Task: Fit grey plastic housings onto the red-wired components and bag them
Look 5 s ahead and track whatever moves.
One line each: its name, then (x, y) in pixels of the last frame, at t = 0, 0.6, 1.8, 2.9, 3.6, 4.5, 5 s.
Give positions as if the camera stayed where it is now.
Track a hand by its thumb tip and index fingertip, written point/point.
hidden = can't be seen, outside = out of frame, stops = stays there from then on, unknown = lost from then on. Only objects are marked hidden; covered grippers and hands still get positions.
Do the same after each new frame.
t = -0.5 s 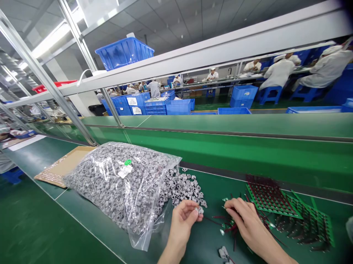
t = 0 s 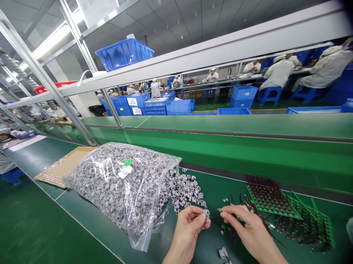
grey plastic housing: (206, 213) (214, 225) (213, 234) (212, 241) (213, 250) stops
grey plastic housing: hidden hidden hidden hidden (181, 225) (199, 225) (207, 228)
red-wired green component: (220, 210) (219, 227) (217, 236) (215, 243) hidden hidden hidden
red-wired green component: hidden hidden hidden hidden (224, 199) (213, 224) (209, 226)
left hand: (207, 215)/(204, 213) (222, 234)/(214, 223) (217, 242)/(218, 233) (207, 249)/(214, 240) (181, 225)/(185, 225) (204, 231)/(202, 220) (209, 226)/(204, 225)
right hand: (222, 212)/(219, 214) (217, 223)/(221, 234) (227, 244)/(218, 245) unknown

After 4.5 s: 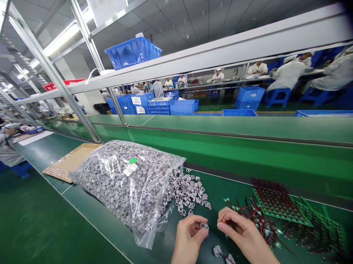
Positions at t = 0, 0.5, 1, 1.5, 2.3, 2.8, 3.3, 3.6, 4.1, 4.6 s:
grey plastic housing: (204, 227) (212, 229) (211, 230) (210, 231) (212, 245) stops
grey plastic housing: hidden hidden hidden hidden hidden hidden (193, 215) (199, 216) (204, 221) (207, 223)
red-wired green component: (218, 226) (214, 227) (214, 231) (212, 231) hidden hidden hidden hidden hidden hidden
red-wired green component: hidden hidden hidden hidden hidden (222, 216) (221, 209) (221, 213) (216, 225) (211, 224)
left hand: (209, 233)/(207, 221) (215, 228)/(209, 227) (216, 235)/(211, 227) (210, 233)/(212, 229) (207, 244)/(213, 242) (188, 220)/(196, 216) (193, 218)/(199, 214) (205, 218)/(202, 214) (208, 223)/(204, 216) (211, 227)/(209, 217)
right hand: (217, 219)/(222, 228) (216, 224)/(218, 234) (216, 228)/(219, 239) (214, 230)/(218, 240) (232, 206)/(237, 212) (223, 208)/(225, 217) (225, 210)/(220, 214) (222, 210)/(220, 215) (214, 220)/(218, 231) (211, 219)/(215, 231)

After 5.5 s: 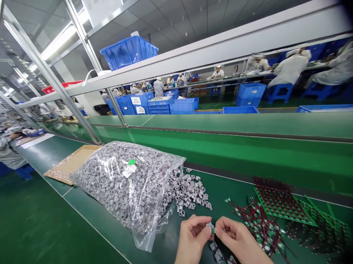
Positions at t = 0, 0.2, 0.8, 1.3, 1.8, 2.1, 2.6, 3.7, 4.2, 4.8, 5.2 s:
grey plastic housing: (210, 227) (210, 228) (209, 231) (212, 235) stops
grey plastic housing: hidden hidden hidden hidden (211, 207) (211, 204) (217, 210) (220, 212) (219, 214) (212, 224) (214, 228)
left hand: (212, 227)/(212, 220) (214, 230)/(212, 223) (212, 237)/(211, 228) (206, 231)/(209, 229) (206, 205)/(214, 203) (211, 207)/(216, 204) (219, 214)/(222, 208) (220, 217)/(226, 211) (217, 218)/(224, 214) (211, 226)/(216, 224) (187, 212)/(191, 215)
right hand: (211, 226)/(220, 238) (212, 225)/(219, 237) (215, 231)/(217, 241) (234, 202)/(236, 209) (228, 222)/(228, 229) (226, 216)/(227, 223) (223, 208)/(224, 218) (224, 211)/(229, 223) (222, 214)/(226, 223) (234, 234)/(233, 238) (242, 227)/(242, 231)

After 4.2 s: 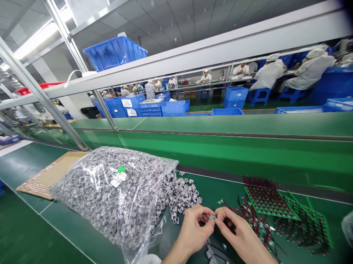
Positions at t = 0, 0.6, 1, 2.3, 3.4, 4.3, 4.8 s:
grey plastic housing: (213, 218) (206, 230) (209, 234) stops
grey plastic housing: hidden hidden hidden (185, 220) (209, 227) (206, 229) (197, 233)
red-wired green component: hidden hidden hidden (227, 211) (213, 229) (209, 230) hidden
left hand: (212, 223)/(217, 218) (205, 232)/(211, 229) (181, 219)/(185, 222) (184, 224)/(189, 221) (210, 233)/(215, 225) (202, 230)/(209, 226) (190, 225)/(196, 226)
right hand: (216, 218)/(220, 226) (228, 238)/(227, 242) (236, 229)/(235, 233) (230, 213)/(230, 219) (213, 226)/(220, 237) (215, 227)/(213, 232) (237, 217)/(241, 226)

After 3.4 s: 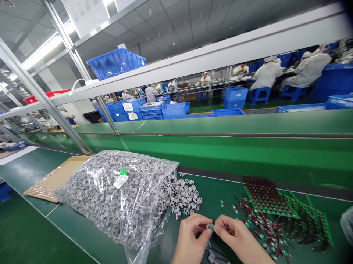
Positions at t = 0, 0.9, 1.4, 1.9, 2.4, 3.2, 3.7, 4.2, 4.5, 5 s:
grey plastic housing: (209, 227) (206, 228) (198, 232) stops
grey plastic housing: hidden hidden hidden (179, 215) (183, 214) (204, 220) (208, 229) (212, 231) (209, 230) (210, 233)
red-wired green component: hidden hidden hidden hidden (251, 236) (210, 227) (211, 228) (214, 233) (212, 231) (212, 234)
left hand: (209, 232)/(214, 224) (202, 230)/(209, 226) (190, 224)/(196, 226) (179, 217)/(182, 211) (184, 213)/(183, 216) (205, 220)/(202, 214) (211, 230)/(210, 224) (210, 239)/(216, 229) (209, 237)/(209, 222) (210, 235)/(212, 229)
right hand: (213, 224)/(220, 236) (214, 226)/(213, 231) (237, 216)/(241, 225) (265, 238)/(257, 227) (258, 233)/(256, 238) (210, 222)/(216, 237) (213, 226)/(220, 239) (210, 230)/(224, 240) (212, 230)/(220, 241) (214, 233)/(218, 243)

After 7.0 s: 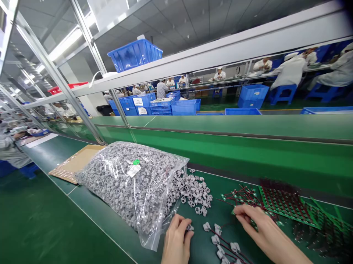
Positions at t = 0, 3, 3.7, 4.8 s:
grey plastic housing: (190, 227) hidden (247, 261) (247, 261)
grey plastic housing: hidden hidden (202, 214) (222, 223)
red-wired green component: hidden hidden (237, 224) (229, 230)
right hand: (236, 216)/(237, 220) (269, 237)/(270, 239) (239, 224)/(243, 237) (231, 227)/(236, 239)

